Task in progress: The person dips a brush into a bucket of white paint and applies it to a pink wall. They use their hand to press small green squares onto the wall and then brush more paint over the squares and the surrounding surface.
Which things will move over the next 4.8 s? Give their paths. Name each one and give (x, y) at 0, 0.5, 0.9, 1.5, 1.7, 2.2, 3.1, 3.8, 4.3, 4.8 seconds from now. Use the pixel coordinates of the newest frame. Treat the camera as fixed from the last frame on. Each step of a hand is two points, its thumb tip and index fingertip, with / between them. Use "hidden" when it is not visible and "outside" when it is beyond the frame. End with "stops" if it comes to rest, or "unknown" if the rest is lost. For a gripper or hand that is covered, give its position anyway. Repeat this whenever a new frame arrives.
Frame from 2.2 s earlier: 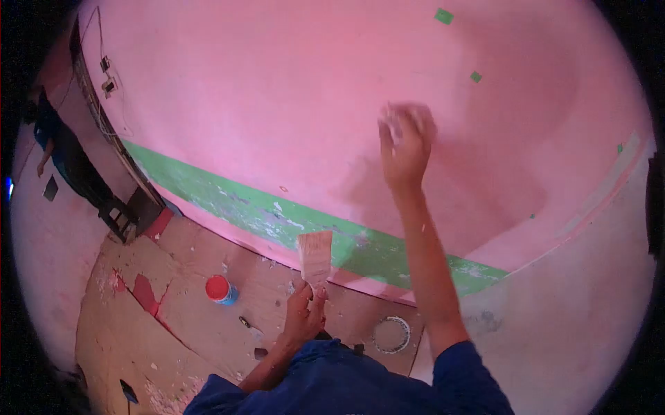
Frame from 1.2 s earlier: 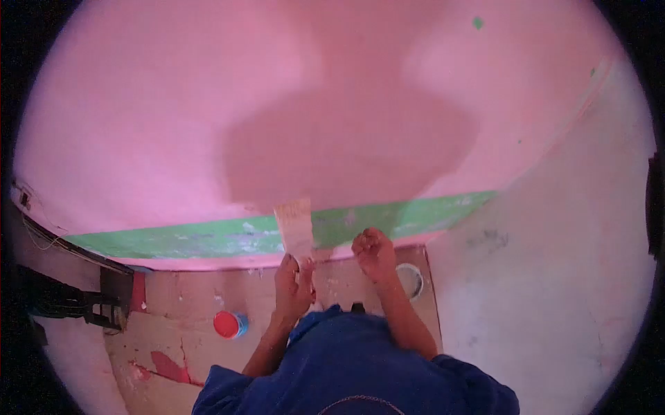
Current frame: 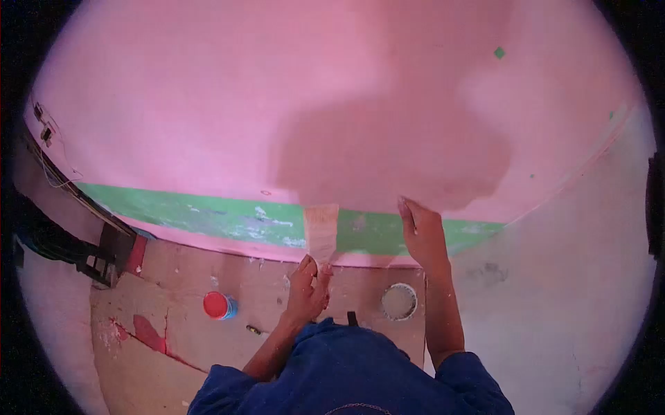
wide paintbrush: (321, 236) (312, 231) (318, 223) (325, 208) (325, 211) (312, 218) (311, 231) (286, 210) outside (191, 203)
left hand: (326, 265)/(327, 275) (318, 259)/(320, 270) (321, 251)/(321, 261) (325, 239)/(328, 246) (327, 242)/(328, 254) (317, 248)/(319, 261) (310, 262)/(307, 268) (282, 238)/(287, 226) (176, 49)/(185, 73) (201, 229)/(208, 238)
right hand: (399, 208)/(398, 207) (398, 66)/(400, 50) (403, 58)/(407, 49) (400, 61)/(405, 55) (388, 85)/(394, 82) (396, 55)/(401, 50) (390, 70)/(401, 63) outside outside (268, 189)/(275, 192)

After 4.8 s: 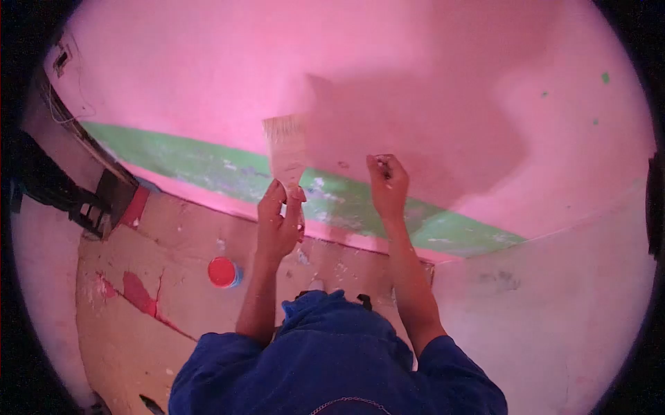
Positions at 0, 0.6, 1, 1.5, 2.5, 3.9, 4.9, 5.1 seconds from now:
wide paintbrush: (287, 158) (274, 189) (375, 175) (418, 169) (434, 184) (455, 195) (245, 110) (259, 110)
left hand: (299, 192)/(301, 204) (284, 223)/(289, 228) (372, 217)/(370, 229) (418, 211)/(410, 228) (429, 226)/(421, 236) (452, 233)/(438, 241) (238, 154)/(237, 158) (247, 154)/(246, 158)
right hand: (373, 160)/(376, 165) (372, 213)/(372, 221) (560, 116)/(561, 116) (555, 73)/(560, 72) (550, 70)/(561, 68) (462, 247)/(465, 252) unknown

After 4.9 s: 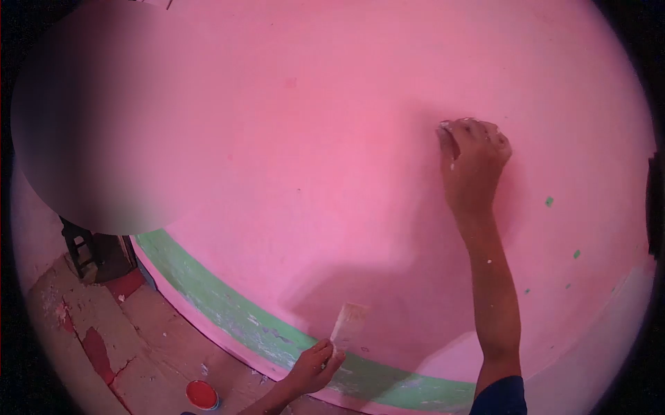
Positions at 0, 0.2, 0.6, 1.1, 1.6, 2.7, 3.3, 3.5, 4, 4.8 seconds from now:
wide paintbrush: (347, 329) (354, 329) (347, 338) (333, 344) (300, 339) (330, 356) (375, 370) (389, 370) (430, 396) outside
left hand: (341, 357)/(335, 357) (344, 357)/(338, 357) (339, 365)/(330, 365) (324, 371)/(316, 372) (292, 364)/(287, 365) (319, 379)/(314, 380) (299, 380)/(311, 369) (267, 374)/(273, 373) (302, 399)/(307, 393) (502, 328)/(514, 302)
right hand: (443, 132)/(445, 128) (442, 130)/(446, 133) (445, 131)/(449, 128) (437, 148)/(442, 139) (384, 318)/(384, 308) (331, 394)/(325, 393) (357, 390)/(352, 387) (371, 391)/(369, 386) outside/(407, 413) outside

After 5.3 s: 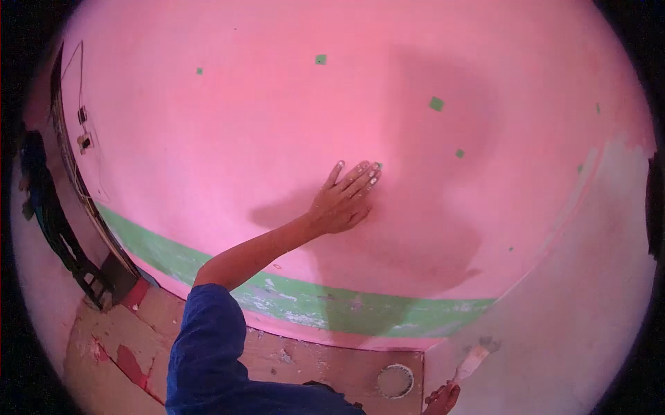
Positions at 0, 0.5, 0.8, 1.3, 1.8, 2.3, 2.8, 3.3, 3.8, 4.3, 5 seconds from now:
wide paintbrush: (471, 364) (473, 341) (475, 351) (485, 353) (513, 320) (527, 329) (532, 323) (537, 307) (541, 305) (605, 176) (588, 196)
left hand: (369, 208)/(376, 175) (368, 197)/(374, 162) (391, 213)/(404, 183) (445, 190)/(456, 159) (469, 210)/(477, 181) (555, 187)/(565, 166) (565, 193)/(578, 176) (581, 122)/(589, 102) (587, 149)/(598, 129) (562, 177)/(573, 155) (562, 177)/(574, 157)
right hand: (452, 383)/(452, 380) (456, 363)/(452, 363) (455, 371)/(450, 373) (468, 371)/(463, 370) (506, 341)/(502, 342) (520, 348)/(515, 349) (527, 342)/(524, 343) (533, 327)/(530, 327) (536, 325)/(536, 320) (601, 204)/(604, 192) (583, 223)/(586, 213)

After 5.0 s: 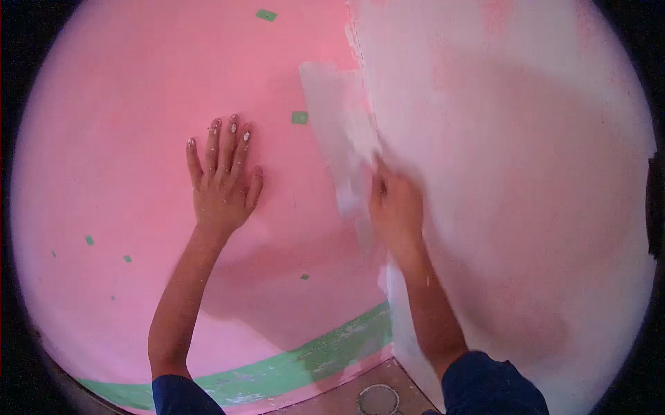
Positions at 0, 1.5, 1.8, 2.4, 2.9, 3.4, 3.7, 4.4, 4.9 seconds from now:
wide paintbrush: (363, 135) (308, 125) (365, 279) (316, 123) (317, 123) (305, 136) (349, 218) (379, 153) (385, 281)
right hand: (380, 180)/(381, 160) (331, 182)/(328, 156) (384, 290)/(384, 283) (349, 154)/(342, 138) (344, 152)/(338, 142) (328, 182)/(327, 166) (374, 246)/(366, 230) (397, 197)/(394, 186) (394, 298)/(400, 287)

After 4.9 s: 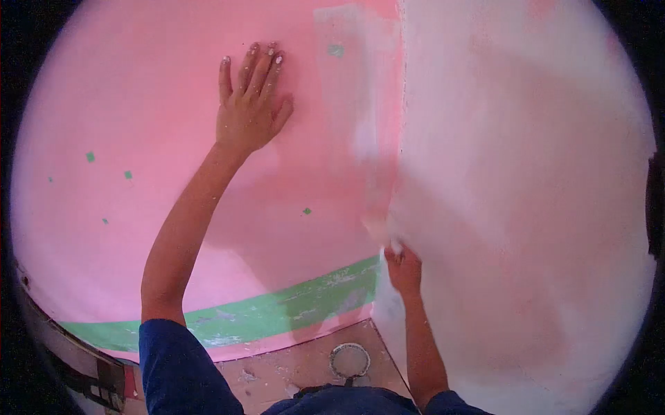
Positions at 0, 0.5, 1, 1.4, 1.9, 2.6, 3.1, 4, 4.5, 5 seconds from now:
wide paintbrush: (381, 230) (334, 118) (388, 164) (345, 226) (335, 259) (289, 285) (328, 322) (355, 366) stops
left hand: (286, 94)/(277, 54) (278, 99)/(269, 63) (269, 173)/(253, 133) (139, 194)/(113, 171) (115, 229)/(94, 216) (60, 187)/(42, 179) (240, 352)/(237, 332) (339, 384)/(334, 381) (335, 384)/(335, 383) (316, 366)/(316, 365)
right hand: (388, 249)/(395, 239) (349, 171)/(350, 144) (401, 202)/(402, 192) (352, 252)/(363, 237) (331, 281)/(354, 266) (285, 311)/(308, 297) (333, 327)/(338, 322) (357, 368)/(360, 367) (356, 375)/(358, 374) (357, 377)/(358, 373)

